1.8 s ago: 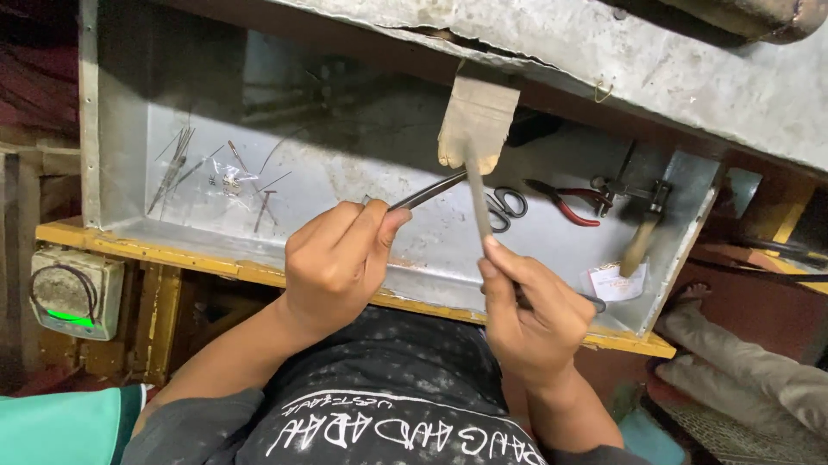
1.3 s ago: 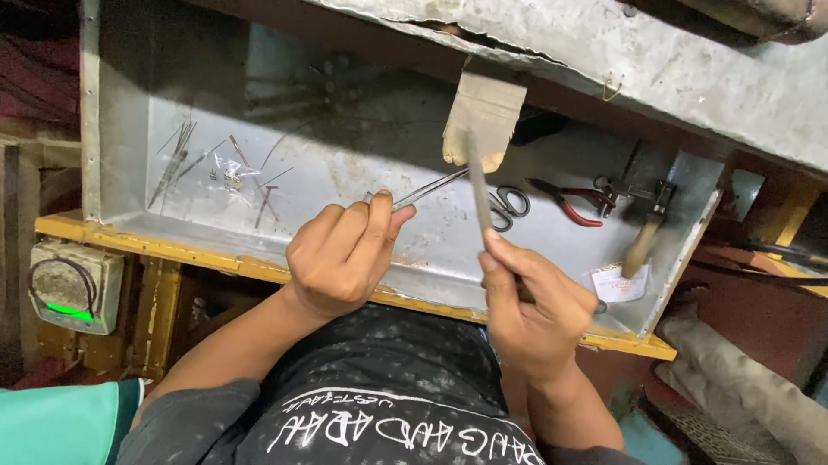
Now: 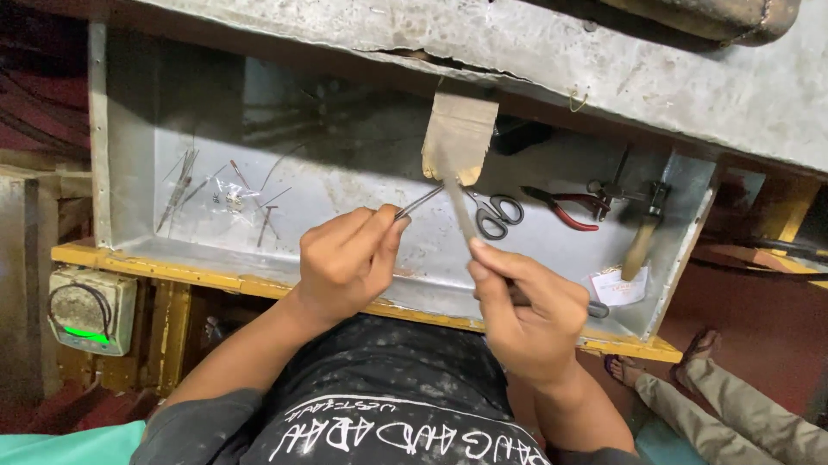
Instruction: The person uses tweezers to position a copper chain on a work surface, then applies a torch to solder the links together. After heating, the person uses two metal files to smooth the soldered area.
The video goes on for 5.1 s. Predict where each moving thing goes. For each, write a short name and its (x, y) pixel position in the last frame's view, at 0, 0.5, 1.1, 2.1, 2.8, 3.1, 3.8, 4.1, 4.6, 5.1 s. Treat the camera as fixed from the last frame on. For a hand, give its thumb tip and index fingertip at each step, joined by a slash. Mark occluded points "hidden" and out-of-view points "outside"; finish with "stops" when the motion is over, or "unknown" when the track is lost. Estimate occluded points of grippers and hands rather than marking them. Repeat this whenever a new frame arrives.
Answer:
steel tweezers: (402, 213) (424, 215) (425, 216) (395, 218) (391, 214) (390, 210) (386, 211) (388, 211) (389, 209) (411, 215)
flat metal file: (467, 229) (465, 221) (474, 242) (475, 249) (471, 233) (473, 236) (467, 228) (464, 230) (478, 246) (479, 262)
left hand: (397, 221)/(400, 216) (425, 220)/(434, 233) (423, 221)/(435, 245) (388, 219)/(382, 227) (374, 224)/(364, 228) (375, 219)/(354, 229) (373, 216)/(345, 242) (370, 215)/(356, 232) (371, 221)/(362, 223) (398, 214)/(381, 274)
right hand: (477, 256)/(472, 245) (484, 250)/(472, 237) (486, 273)/(480, 259) (480, 281)/(484, 270) (476, 267)/(478, 259) (478, 272)/(482, 259) (472, 263)/(478, 249) (468, 267)/(476, 252) (481, 282)/(490, 264) (482, 292)/(489, 282)

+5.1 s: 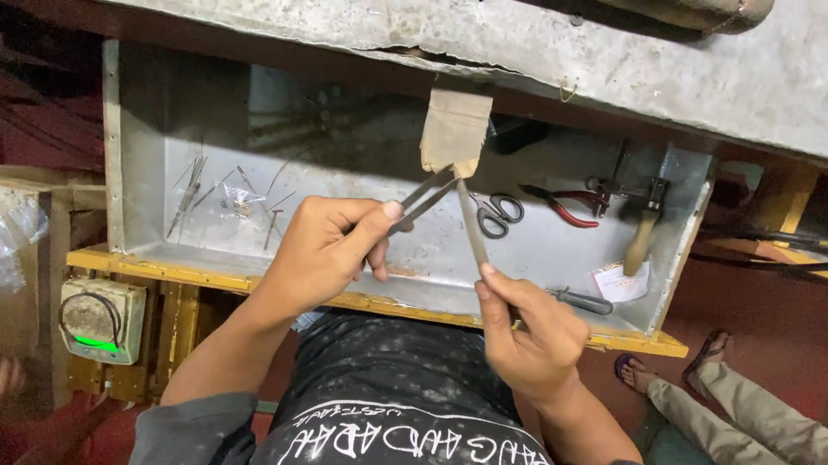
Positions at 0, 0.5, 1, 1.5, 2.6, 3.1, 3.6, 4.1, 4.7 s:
steel tweezers: (411, 208) (395, 206) (394, 205) (390, 206) (392, 207) (394, 207) (392, 207) (393, 207) (351, 216)
flat metal file: (480, 254) (473, 250) (467, 225) (475, 239) (462, 227) (467, 228) (478, 240) (469, 234) (495, 231)
left hand: (398, 207)/(384, 267) (381, 214)/(380, 209) (378, 211)/(373, 217) (376, 213)/(374, 218) (378, 214)/(377, 216) (380, 216)/(377, 217) (381, 216)/(375, 219) (378, 215)/(376, 220) (345, 227)/(337, 230)
right hand: (483, 284)/(490, 274) (475, 278)/(482, 267) (473, 258)/(479, 247) (479, 270)/(487, 258) (468, 264)/(477, 249) (470, 263)/(477, 250) (485, 274)/(492, 260) (476, 268)/(482, 251) (499, 274)/(519, 232)

